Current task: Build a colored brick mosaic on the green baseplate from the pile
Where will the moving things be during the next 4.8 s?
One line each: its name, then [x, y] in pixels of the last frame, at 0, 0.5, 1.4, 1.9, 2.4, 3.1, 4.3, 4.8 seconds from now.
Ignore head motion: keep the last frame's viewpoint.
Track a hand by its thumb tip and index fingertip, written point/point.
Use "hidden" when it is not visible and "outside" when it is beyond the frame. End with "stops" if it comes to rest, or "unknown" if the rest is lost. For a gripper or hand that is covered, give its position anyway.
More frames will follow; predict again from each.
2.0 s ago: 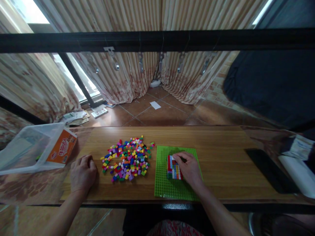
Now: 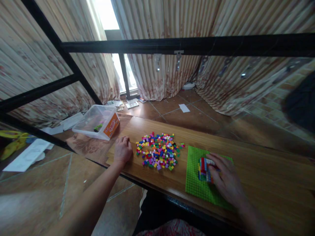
blue brick: hidden hidden [170, 155] [216, 172] [213, 164] [211, 162] stops
right hand: [210, 166]/[205, 157] [162, 157]/[161, 152] [166, 155]/[165, 155] [215, 175]/[212, 170] [222, 168]/[216, 165] [211, 163]/[209, 160] [212, 160]/[208, 158] [176, 154]/[172, 156]

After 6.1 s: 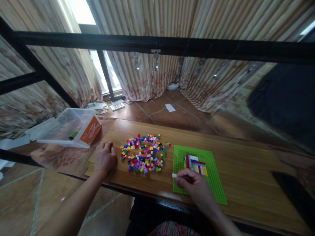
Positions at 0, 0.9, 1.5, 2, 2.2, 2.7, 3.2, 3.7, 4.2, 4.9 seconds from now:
narrow white brick: [175, 176] [197, 164] [204, 160] [199, 162] stops
right hand: [176, 178]/[177, 181] [201, 164]/[197, 160] [208, 164]/[206, 161] [199, 166]/[197, 162] [197, 166]/[196, 162] [199, 167]/[196, 162] [200, 167]/[195, 163] [198, 169]/[193, 161] [197, 169]/[193, 161] [195, 141]/[191, 139]

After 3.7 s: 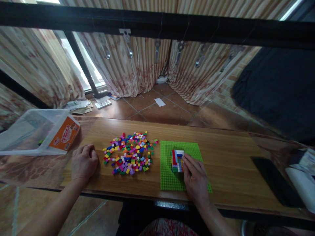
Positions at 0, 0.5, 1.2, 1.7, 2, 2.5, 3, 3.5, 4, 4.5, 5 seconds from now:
blue brick: hidden hidden hidden hidden hidden [141, 151] [164, 162] [192, 159] [182, 156] stops
right hand: [184, 165]/[180, 157] [184, 165]/[180, 157] [181, 137]/[178, 134] [161, 144]/[166, 136] [159, 145]/[158, 140] [142, 153]/[140, 152] [161, 166]/[162, 164] [190, 162]/[191, 157] [182, 156]/[179, 156] [181, 155]/[180, 155] [181, 151]/[182, 148]

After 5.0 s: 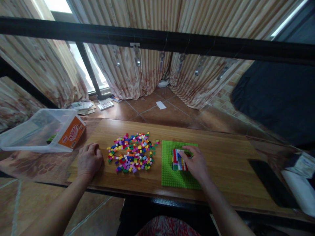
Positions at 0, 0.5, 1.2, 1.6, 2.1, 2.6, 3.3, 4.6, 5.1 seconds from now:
small lavender brick: hidden hidden hidden hidden hidden [136, 158] [140, 173] [188, 153] [187, 152]
right hand: [182, 152]/[182, 149] [180, 152]/[181, 150] [185, 154]/[182, 151] [149, 165]/[147, 162] [129, 161]/[128, 159] [139, 160]/[136, 159] [141, 175]/[137, 175] [189, 152]/[185, 152] [186, 151]/[184, 150]

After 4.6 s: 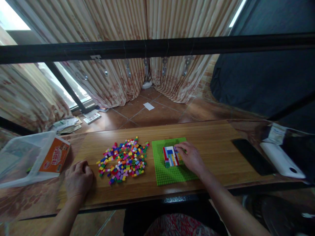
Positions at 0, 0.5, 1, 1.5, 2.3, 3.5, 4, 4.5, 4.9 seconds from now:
small purple brick: hidden hidden hidden hidden hidden [110, 156] [117, 163] [136, 171] [165, 188]
small dark brick: hidden hidden hidden hidden hidden hidden hidden [133, 171] [158, 187]
left hand: [87, 166]/[88, 162] [88, 166]/[88, 162] [87, 166]/[87, 162] [87, 167]/[87, 162] [87, 169]/[90, 164] [87, 169]/[90, 165] [86, 167]/[87, 163] [125, 175]/[125, 168] [159, 186]/[157, 186]
right hand: [177, 148]/[174, 149] [175, 148]/[173, 147] [174, 148]/[171, 148] [180, 139]/[175, 139] [158, 153]/[158, 144] [111, 158]/[110, 157] [118, 164]/[118, 163] [134, 176]/[136, 172] [161, 195]/[160, 190]

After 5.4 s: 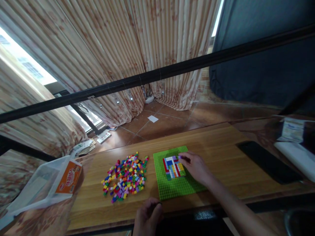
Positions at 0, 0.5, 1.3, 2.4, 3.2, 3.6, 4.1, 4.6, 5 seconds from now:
small dark brick: hidden hidden hidden [150, 198] [165, 185] [177, 162] [176, 160] stops
left hand: [163, 206]/[161, 208] [156, 198]/[155, 202] [157, 196]/[156, 200] [150, 198]/[153, 195] [157, 203]/[160, 201] [157, 203]/[160, 201] [157, 201]/[160, 200] [164, 184]/[167, 180] [177, 170]/[173, 157]
right hand: [181, 159]/[178, 157] [177, 159]/[176, 159] [179, 160]/[178, 153] [153, 201]/[148, 201] [168, 187]/[164, 184] [178, 161]/[177, 160] [175, 159]/[176, 156] [175, 159]/[174, 156] [177, 158]/[174, 154]

